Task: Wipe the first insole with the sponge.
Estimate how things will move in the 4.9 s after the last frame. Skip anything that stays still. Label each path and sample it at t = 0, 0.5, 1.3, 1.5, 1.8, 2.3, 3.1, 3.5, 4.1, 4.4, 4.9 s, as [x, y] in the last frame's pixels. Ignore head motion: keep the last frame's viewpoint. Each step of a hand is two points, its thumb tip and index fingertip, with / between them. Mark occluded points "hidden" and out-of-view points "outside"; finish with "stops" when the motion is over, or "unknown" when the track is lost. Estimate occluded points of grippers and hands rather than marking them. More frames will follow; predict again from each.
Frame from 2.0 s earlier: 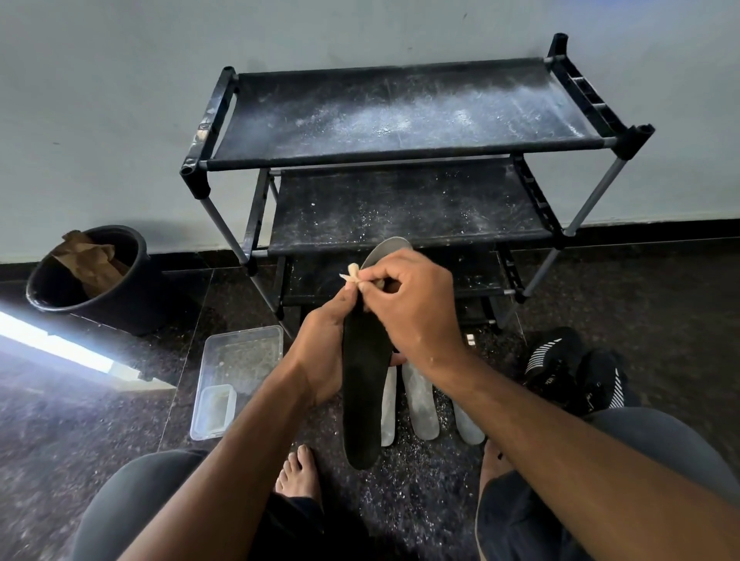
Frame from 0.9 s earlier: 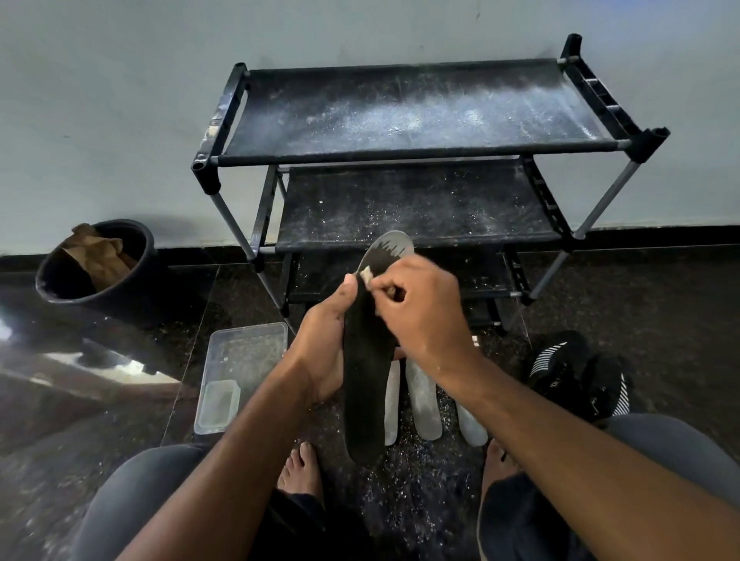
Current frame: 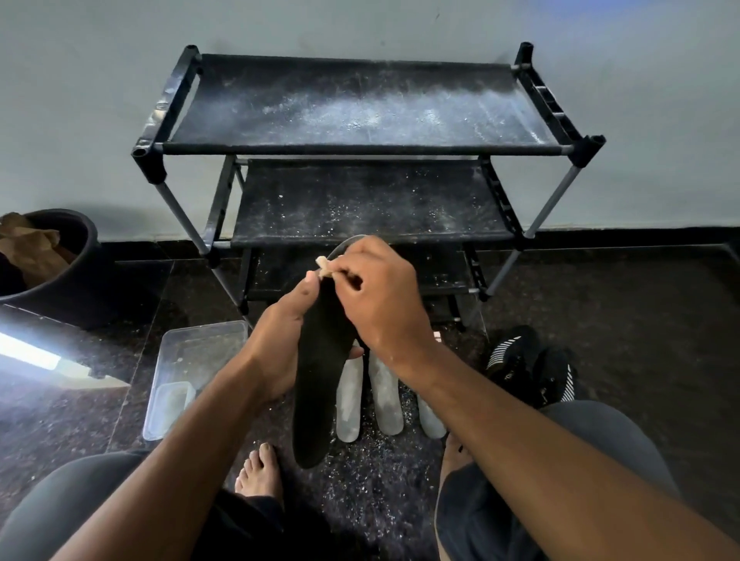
dark insole: [324, 347] [329, 343] [324, 342] [323, 338] [318, 335] [313, 325] [318, 322] [322, 332] [316, 347] [321, 351] [317, 353]
small beige sponge: [324, 267] [362, 240] [356, 257] [363, 251] [325, 283] [303, 311] [312, 290] [331, 272] [323, 277] [344, 256] [318, 281]
left hand: [312, 275]/[352, 284] [316, 275]/[350, 279] [305, 270]/[350, 287] [303, 268]/[349, 286] [297, 265]/[348, 278] [275, 253]/[333, 272] [275, 256]/[330, 269] [290, 260]/[346, 279] [306, 262]/[355, 291] [316, 267]/[361, 288] [312, 272]/[352, 279]
right hand: [339, 271]/[334, 267] [374, 241]/[368, 241] [369, 261]/[366, 259] [371, 252]/[371, 253] [339, 285]/[333, 284] [312, 312]/[310, 311] [325, 292]/[320, 291] [342, 273]/[337, 274] [337, 280]/[332, 279] [359, 258]/[354, 255] [331, 286]/[325, 282]

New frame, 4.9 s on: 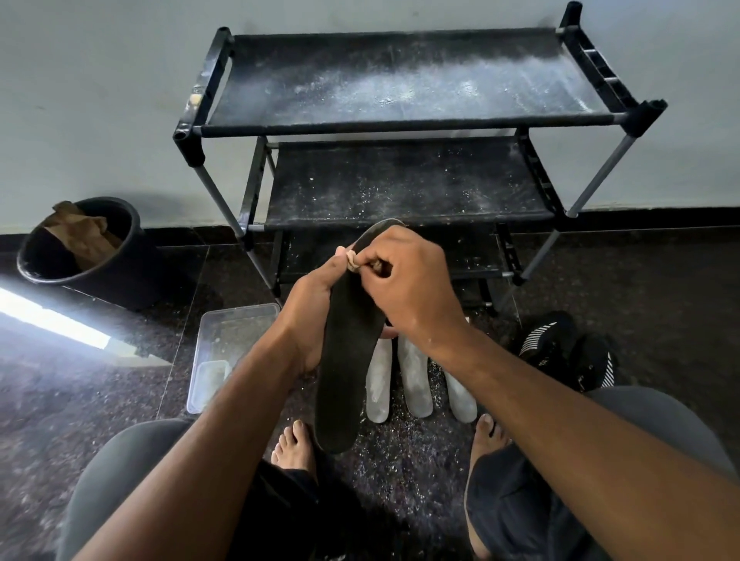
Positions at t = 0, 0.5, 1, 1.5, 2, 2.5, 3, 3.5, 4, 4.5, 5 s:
dark insole: [351, 332] [352, 328] [354, 328] [352, 329] [354, 330] [349, 313] [342, 307] [346, 308] [353, 322] [357, 327] [354, 318]
small beige sponge: [353, 260] [370, 239] [386, 228] [357, 251] [379, 227] [350, 270] [319, 315] [352, 284] [390, 236] [372, 238] [374, 240]
left hand: [346, 252]/[386, 260] [345, 251]/[385, 258] [344, 251]/[379, 251] [344, 251]/[384, 257] [345, 250]/[381, 249] [318, 240]/[360, 247] [313, 239]/[359, 261] [310, 238]/[363, 255] [332, 243]/[382, 266] [341, 249]/[387, 260] [335, 243]/[387, 263]
right hand: [366, 265]/[360, 262] [382, 242]/[380, 239] [399, 234]/[394, 228] [370, 256]/[366, 252] [394, 232]/[390, 230] [362, 272]/[358, 270] [328, 318]/[322, 318] [365, 278]/[359, 282] [403, 233]/[398, 235] [384, 243]/[377, 241] [388, 241]/[384, 242]

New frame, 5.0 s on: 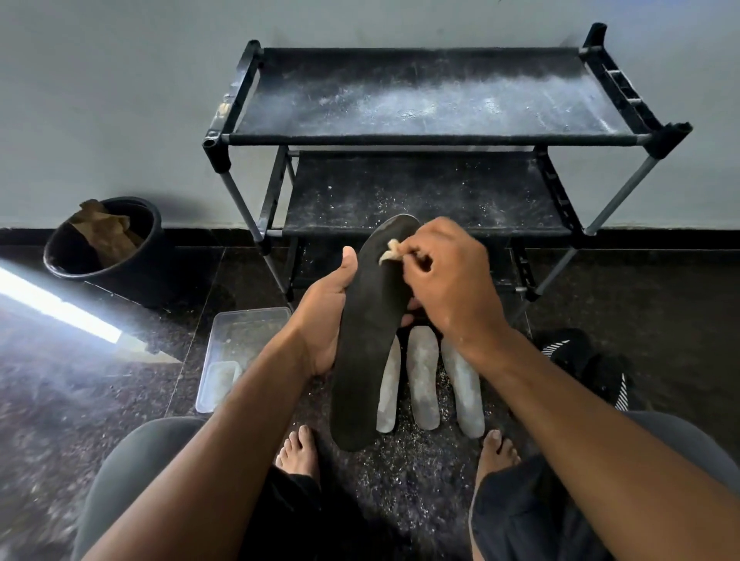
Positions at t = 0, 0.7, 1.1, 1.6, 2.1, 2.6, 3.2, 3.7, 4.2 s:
dark insole: [368, 327] [354, 294] [367, 287] [361, 276] [364, 269] [351, 266] [353, 266] [365, 297] [371, 350]
small beige sponge: [392, 251] [342, 309] [355, 276] [351, 318] [361, 318] [345, 345] [358, 383] [400, 297] [382, 360]
left hand: [353, 252]/[403, 274] [308, 239]/[369, 252] [336, 244]/[397, 266] [325, 244]/[389, 257] [319, 244]/[378, 255] [307, 240]/[372, 250] [308, 245]/[369, 251] [329, 269]/[355, 273] [339, 330]/[360, 333]
right hand: [405, 253]/[402, 253] [353, 308]/[350, 307] [371, 278]/[364, 274] [369, 310]/[357, 312] [373, 320]/[363, 322] [359, 346]/[349, 348] [369, 377]/[358, 380] [405, 295]/[400, 281] [379, 356]/[378, 358]

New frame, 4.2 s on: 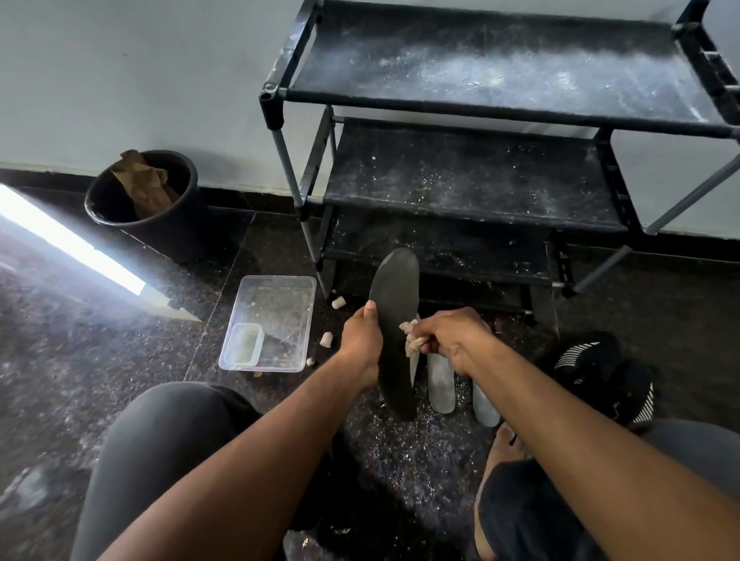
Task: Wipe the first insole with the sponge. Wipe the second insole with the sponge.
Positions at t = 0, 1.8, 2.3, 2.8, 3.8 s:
dark insole: [394, 329] [361, 366] stops
dusty grey insole: [413, 364] [408, 340] [411, 342] [457, 313] [541, 423]
small beige sponge: [413, 339] hidden [424, 362] [473, 328] [517, 334]
left hand: [371, 305]/[391, 310] [394, 342]/[394, 349] [396, 338]/[396, 345] [434, 291]/[444, 300] [400, 256]/[474, 274]

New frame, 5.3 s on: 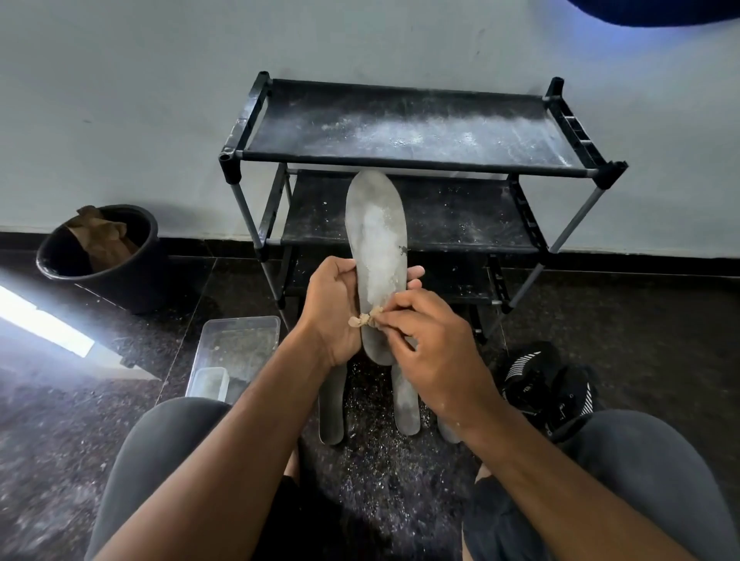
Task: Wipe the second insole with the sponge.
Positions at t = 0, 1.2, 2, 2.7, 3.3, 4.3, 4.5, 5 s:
dusty grey insole: [379, 264] [392, 243] [393, 243] [386, 241] [386, 244] [377, 253] [390, 256] [404, 262]
small beige sponge: [367, 318] [381, 313] [379, 315] [383, 320] [383, 325] [374, 355] [374, 339] [379, 327]
left hand: [359, 265]/[403, 270] [362, 254]/[416, 267] [363, 253]/[416, 268] [360, 248]/[414, 259] [357, 252]/[414, 260] [348, 255]/[404, 261] [359, 261]/[413, 272] [373, 267]/[424, 283]
right hand: [382, 327]/[376, 310] [389, 313]/[383, 282] [385, 314]/[382, 291] [386, 318]/[380, 315] [387, 328]/[382, 316] [377, 355]/[369, 348] [377, 336]/[372, 326] [380, 328]/[377, 315]

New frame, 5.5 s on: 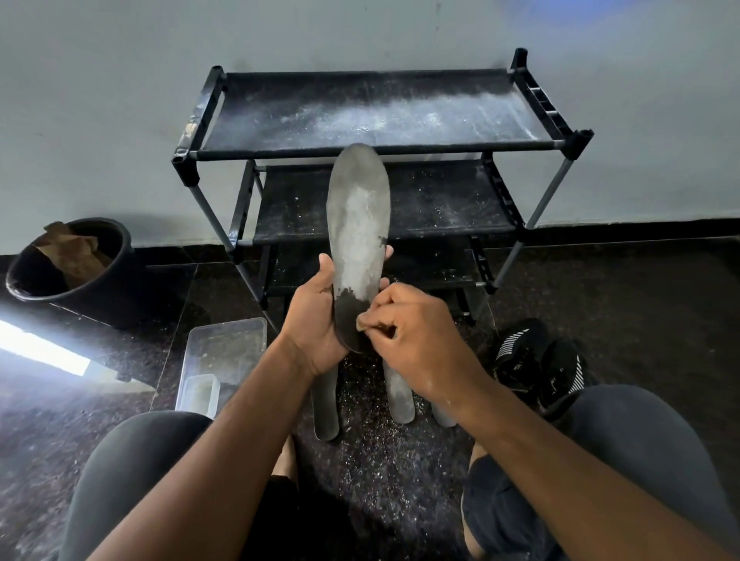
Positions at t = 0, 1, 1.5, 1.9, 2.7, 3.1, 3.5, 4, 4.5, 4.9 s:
dusty grey insole: [357, 248] [340, 240] [369, 247] [396, 257] [368, 273] [361, 269] [362, 269] [368, 270] [374, 281] [363, 272]
small beige sponge: [363, 323] [362, 344] [369, 306] [373, 297] [358, 346] [361, 331] [369, 316] [370, 305] [393, 282] [374, 308]
left hand: [328, 255]/[384, 260] [315, 250]/[366, 248] [338, 259]/[390, 266] [364, 271]/[408, 282] [335, 258]/[395, 279] [329, 259]/[390, 272] [329, 262]/[389, 276] [340, 264]/[390, 276] [343, 267]/[385, 279] [331, 262]/[380, 275]
right hand: [369, 326]/[361, 321] [360, 335]/[360, 333] [369, 306]/[366, 296] [373, 296]/[369, 285] [359, 343]/[352, 337] [364, 328]/[357, 324] [373, 315]/[371, 310] [374, 307]/[374, 300] [396, 284]/[398, 279] [375, 309]/[376, 303]

